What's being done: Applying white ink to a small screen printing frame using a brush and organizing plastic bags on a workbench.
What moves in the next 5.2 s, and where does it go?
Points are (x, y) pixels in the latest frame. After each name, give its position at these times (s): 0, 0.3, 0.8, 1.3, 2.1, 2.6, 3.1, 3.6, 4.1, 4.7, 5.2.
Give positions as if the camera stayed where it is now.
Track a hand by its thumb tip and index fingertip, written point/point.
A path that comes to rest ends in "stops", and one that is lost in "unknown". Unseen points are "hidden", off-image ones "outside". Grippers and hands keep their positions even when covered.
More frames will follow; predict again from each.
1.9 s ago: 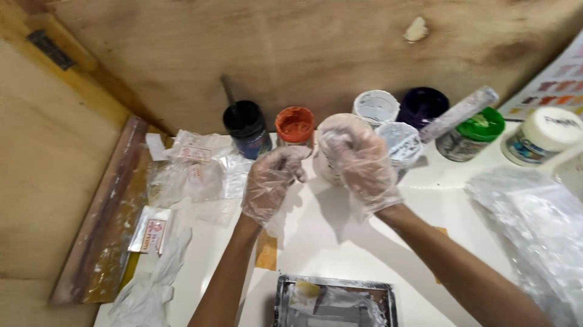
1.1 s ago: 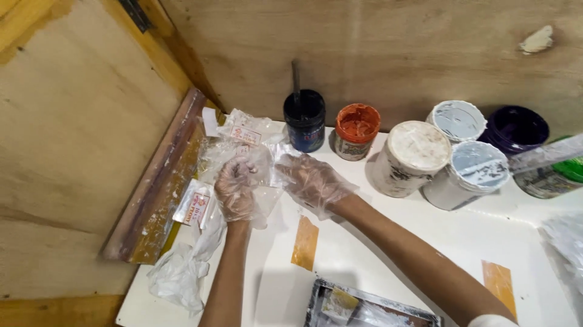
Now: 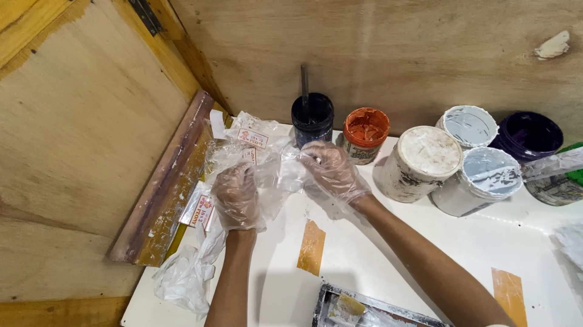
clear plastic strip: (276, 173) (279, 169) (278, 177) (283, 177) (306, 175) (329, 173) (328, 185) (344, 191) (338, 185) (355, 202) (351, 136)
left hand: (251, 171)/(248, 173) (235, 180)/(229, 181) (242, 185)/(238, 181) (244, 166)/(240, 166) (241, 169)/(242, 176) (236, 172)/(236, 172) (301, 205)/(297, 164) (298, 195)/(302, 183) (292, 210)/(295, 182) (350, 180)/(312, 107) (332, 145)/(306, 102)
right hand: (299, 154)/(298, 155) (308, 148)/(305, 144) (304, 175)/(301, 167) (326, 171)/(329, 178) (354, 168)/(359, 172) (377, 155)/(396, 174) (361, 155)/(368, 173) (394, 129)/(421, 150) (400, 159)/(391, 133) (360, 167)/(355, 150) (371, 215)/(361, 200)

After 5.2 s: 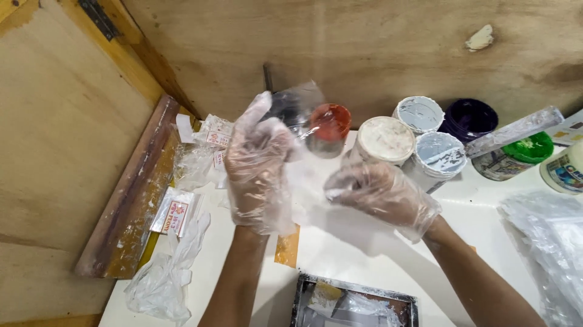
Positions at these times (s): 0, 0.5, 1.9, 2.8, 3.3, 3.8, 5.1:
clear plastic strip: (305, 127) (357, 233) (375, 242) (377, 245) (384, 240) stops
left hand: (287, 136)/(262, 98) (297, 204)/(294, 183) (302, 230)/(305, 234) (281, 255)/(297, 243) (312, 248)/(303, 240) (319, 247)/(308, 251) (301, 242)/(296, 244)
right hand: (333, 200)/(324, 188) (413, 233)/(403, 220) (444, 235)/(447, 230) (445, 239)/(446, 218) (447, 231)/(449, 217) (477, 243)/(470, 246) (458, 220)/(464, 222)

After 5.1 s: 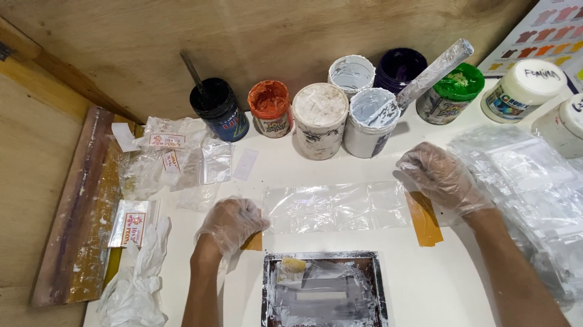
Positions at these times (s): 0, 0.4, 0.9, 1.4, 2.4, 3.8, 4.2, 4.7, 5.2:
clear plastic strip: (333, 207) (333, 208) (333, 208) (357, 199) stops
small screen printing frame: (323, 292) (323, 292) (323, 292) (323, 292) (323, 292) (302, 205) (290, 204) (288, 210) (288, 209)
small yellow ink-stained squeegee: (291, 270) (291, 270) (291, 270) (291, 270) (291, 270) (303, 156) (292, 158) (283, 170) (287, 175)
left hand: (257, 224)/(254, 227) (267, 206)/(253, 204) (262, 213)/(257, 205) (245, 262)/(247, 192) (259, 138)/(275, 176) (211, 165)/(210, 156) (232, 175)/(223, 170) (235, 201)/(235, 177) (232, 194)/(231, 175)
right hand: (399, 169)/(406, 171) (386, 187)/(391, 165) (394, 179)/(395, 165) (407, 160)/(391, 160) (323, 225)/(316, 213) (306, 173)/(340, 182) (304, 171)/(326, 184) (289, 172)/(295, 157) (288, 177)/(290, 160)

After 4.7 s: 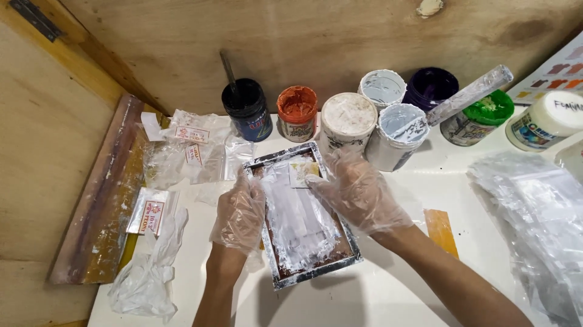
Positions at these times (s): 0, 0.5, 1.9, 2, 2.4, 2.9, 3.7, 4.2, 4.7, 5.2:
small screen printing frame: (301, 214) (301, 214) (291, 215) (290, 216) (259, 228) (282, 217) (288, 217) stops
small yellow ink-stained squeegee: (305, 174) (307, 179) (309, 179) (309, 181) (287, 190) (304, 184) (309, 186) (308, 187) (290, 183) (280, 184)
left hand: (252, 200)/(253, 176) (251, 193)/(251, 175) (251, 169)/(248, 173) (251, 170)/(248, 173) (227, 182)/(226, 183) (248, 185)/(245, 185) (255, 189)/(252, 187) (266, 190)/(258, 194) (263, 178)/(253, 174) (266, 183)/(257, 175)
right hand: (318, 176)/(325, 162) (314, 182)/(317, 165) (311, 180)/(308, 174) (311, 181)/(306, 178) (292, 193)/(287, 181) (305, 186)/(300, 171) (306, 184)/(306, 179) (307, 191)/(306, 186) (298, 182)/(290, 180) (285, 181)/(283, 187)

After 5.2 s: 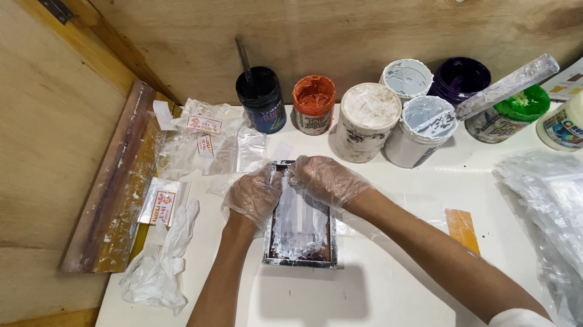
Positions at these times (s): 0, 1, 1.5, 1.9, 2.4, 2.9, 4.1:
small screen printing frame: (301, 213) (301, 214) (302, 211) (300, 211) (303, 212) (302, 211) (241, 195)
small yellow ink-stained squeegee: (296, 178) (291, 191) (293, 209) (296, 251) (327, 175) (348, 171) (349, 162)
left hand: (280, 176)/(271, 168) (282, 179)/(271, 181) (280, 175)/(270, 184) (277, 174)/(270, 177) (281, 178)/(272, 181) (279, 183)/(270, 185) (222, 174)/(212, 162)
right hand: (302, 176)/(299, 181) (294, 193)/(291, 198) (299, 207)/(290, 203) (302, 233)/(305, 238) (328, 177)/(325, 179) (354, 166)/(352, 173) (363, 154)/(362, 157)

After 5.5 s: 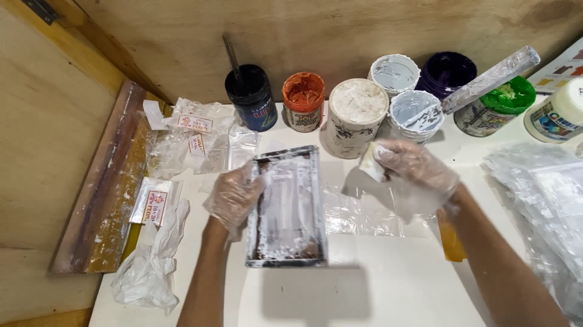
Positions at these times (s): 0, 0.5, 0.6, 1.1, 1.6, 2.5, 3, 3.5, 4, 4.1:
small screen printing frame: (286, 207) (324, 211) stops
small yellow ink-stained squeegee: (373, 162) (347, 170) (346, 170) (347, 174) (347, 176) (329, 174) (315, 176) (316, 173) (311, 187) (313, 192)
left hand: (267, 181)/(261, 171) (293, 181)/(285, 168) (294, 179)/(285, 169) (296, 180)/(288, 168) (289, 183)/(282, 182) (300, 184)/(289, 191) (299, 185)/(289, 188) (297, 182)/(288, 188) (297, 185)/(289, 178) (296, 183)/(288, 174)
right hand: (389, 164)/(368, 154) (352, 165)/(347, 168) (351, 163)/(347, 167) (353, 168)/(346, 171) (352, 171)/(349, 175) (336, 170)/(331, 175) (322, 177)/(326, 177) (328, 160)/(327, 165) (321, 211)/(316, 212) (322, 212)/(316, 214)

